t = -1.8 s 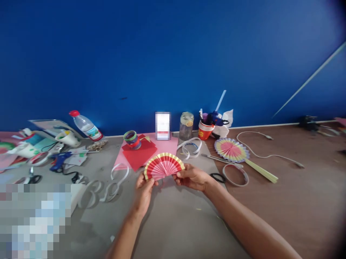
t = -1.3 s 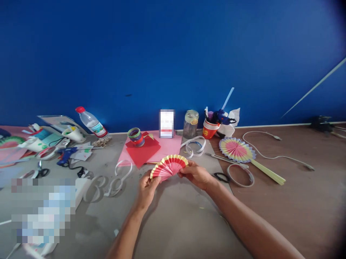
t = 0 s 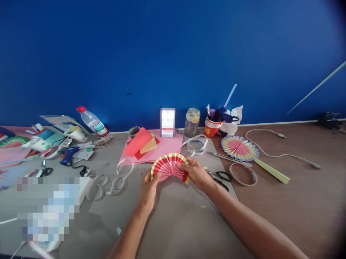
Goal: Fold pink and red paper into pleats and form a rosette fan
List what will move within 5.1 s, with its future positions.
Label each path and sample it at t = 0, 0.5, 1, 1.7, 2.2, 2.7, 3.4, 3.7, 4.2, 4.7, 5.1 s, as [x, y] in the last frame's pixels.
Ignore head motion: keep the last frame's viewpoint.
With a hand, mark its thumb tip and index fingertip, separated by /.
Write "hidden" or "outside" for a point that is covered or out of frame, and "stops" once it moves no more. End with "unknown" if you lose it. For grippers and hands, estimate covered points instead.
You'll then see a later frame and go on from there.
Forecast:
pink, red and yellow pleated half-circle paper fan: [171, 167] [174, 176] [172, 173] [174, 181] [174, 185] [175, 189] [178, 188] [179, 188] [180, 188] [177, 189] [178, 188]
left hand: [161, 172]/[161, 170] [162, 174]/[163, 177] [159, 172]/[160, 178] [165, 177]/[166, 175] [168, 179]/[167, 182] [171, 181]/[170, 184] [169, 179]/[167, 183] [168, 180]/[166, 182] [168, 180]/[167, 180] [166, 177]/[165, 180] [166, 178]/[166, 175]
right hand: [178, 165]/[179, 165] [177, 172]/[179, 173] [178, 169]/[182, 172] [176, 176]/[170, 170] [177, 178]/[174, 180] [178, 182]/[175, 185] [176, 178]/[176, 180] [177, 178]/[176, 178] [179, 176]/[177, 176] [182, 187]/[175, 178] [181, 187]/[175, 177]

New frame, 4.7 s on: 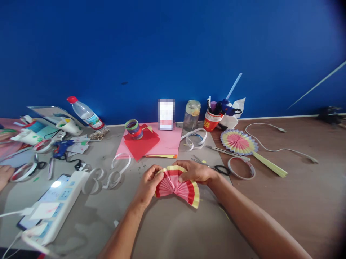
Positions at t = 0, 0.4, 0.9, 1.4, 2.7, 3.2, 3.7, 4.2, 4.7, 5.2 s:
pink, red and yellow pleated half-circle paper fan: [175, 183] [175, 182] [175, 183] [176, 183] [177, 187] [177, 187] [172, 171] [167, 167] [167, 169] [168, 174]
left hand: [164, 172]/[162, 174] [163, 173]/[164, 169] [170, 180]/[166, 176] [170, 181]/[167, 178] [172, 183]/[171, 180] [173, 184]/[171, 181] [159, 170]/[150, 159] [163, 172]/[165, 173] [164, 172]/[165, 175] [164, 174]/[163, 179]
right hand: [180, 182]/[173, 172] [178, 181]/[173, 171] [177, 181]/[171, 171] [179, 181]/[169, 165] [177, 187]/[171, 173] [178, 187]/[172, 174] [177, 171]/[175, 157] [172, 169]/[173, 153] [171, 173]/[169, 157] [171, 173]/[170, 161]

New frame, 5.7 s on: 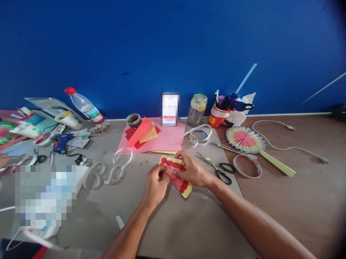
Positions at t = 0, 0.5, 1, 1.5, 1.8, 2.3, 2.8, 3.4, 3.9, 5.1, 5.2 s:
pink, red and yellow pleated half-circle paper fan: [174, 173] [168, 168] [168, 167] [169, 168] [171, 171] [172, 171] [175, 176] [177, 179] [178, 181] stops
left hand: [168, 172]/[166, 177] [159, 167]/[159, 172] [161, 168]/[162, 172] [163, 170]/[166, 175] [163, 172]/[166, 176] [165, 171]/[166, 176] [169, 173]/[167, 180] stops
right hand: [176, 171]/[176, 161] [177, 170]/[172, 171] [173, 166]/[172, 159] [172, 171]/[176, 173] [174, 174]/[176, 175] [174, 173]/[176, 175] [177, 176]/[181, 175] [177, 177]/[180, 177] stops

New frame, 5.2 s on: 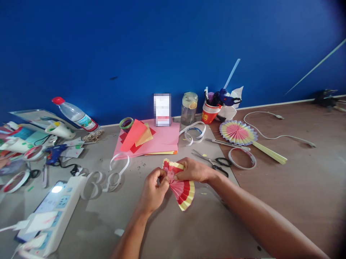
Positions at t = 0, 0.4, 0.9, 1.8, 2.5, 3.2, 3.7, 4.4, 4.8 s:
pink, red and yellow pleated half-circle paper fan: [176, 181] [170, 173] [165, 169] [170, 174] [173, 177] stops
left hand: [167, 176]/[165, 182] [160, 172]/[159, 176] [155, 168]/[156, 173] [160, 173]/[162, 177] [166, 172]/[165, 179] [163, 172]/[164, 177] [164, 172]/[166, 176] [162, 176]/[164, 181] [162, 175]/[164, 181]
right hand: [176, 179]/[179, 178] [176, 167]/[170, 161] [171, 172]/[164, 165] [171, 176]/[164, 170] [170, 177]/[172, 175] [170, 177]/[169, 175] [172, 176]/[170, 173] [173, 179]/[169, 174] [173, 179]/[168, 174]

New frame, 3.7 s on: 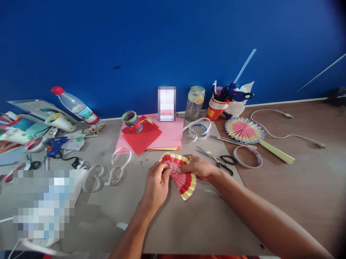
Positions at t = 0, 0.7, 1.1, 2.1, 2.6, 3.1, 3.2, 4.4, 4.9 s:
pink, red and yellow pleated half-circle paper fan: [178, 173] [177, 174] [177, 173] [179, 172] [177, 180] [179, 179] [179, 179] [179, 178] [180, 176]
right hand: [177, 172]/[174, 169] [178, 176]/[173, 170] [178, 175]/[172, 171] [181, 164]/[182, 166] [176, 170]/[174, 173] [176, 170]/[175, 171] [176, 171]/[175, 171] [176, 170]/[174, 169] [177, 167]/[176, 166]

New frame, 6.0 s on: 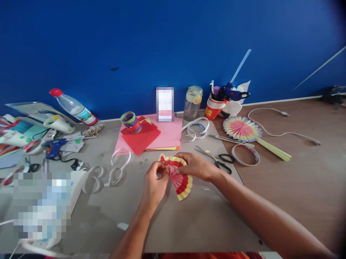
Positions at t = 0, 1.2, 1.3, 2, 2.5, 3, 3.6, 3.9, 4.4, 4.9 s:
pink, red and yellow pleated half-circle paper fan: [177, 174] [177, 176] [176, 176] [177, 179] [181, 183] [183, 177] [183, 163] [181, 166] [169, 158] [176, 165]
left hand: [169, 169]/[167, 170] [169, 172]/[171, 173] [168, 172]/[171, 173] [168, 172]/[172, 173] [170, 172]/[172, 179] [174, 174]/[172, 181] [166, 166]/[167, 176] [179, 170]/[182, 169] [173, 167]/[173, 170] [174, 169]/[174, 157]
right hand: [175, 172]/[174, 167] [176, 168]/[175, 167] [177, 166]/[174, 164] [177, 152]/[183, 161] [173, 167]/[169, 155] [178, 161]/[173, 151] [185, 147]/[182, 140] [183, 151]/[179, 143] [180, 158]/[176, 143] [181, 166]/[178, 161]

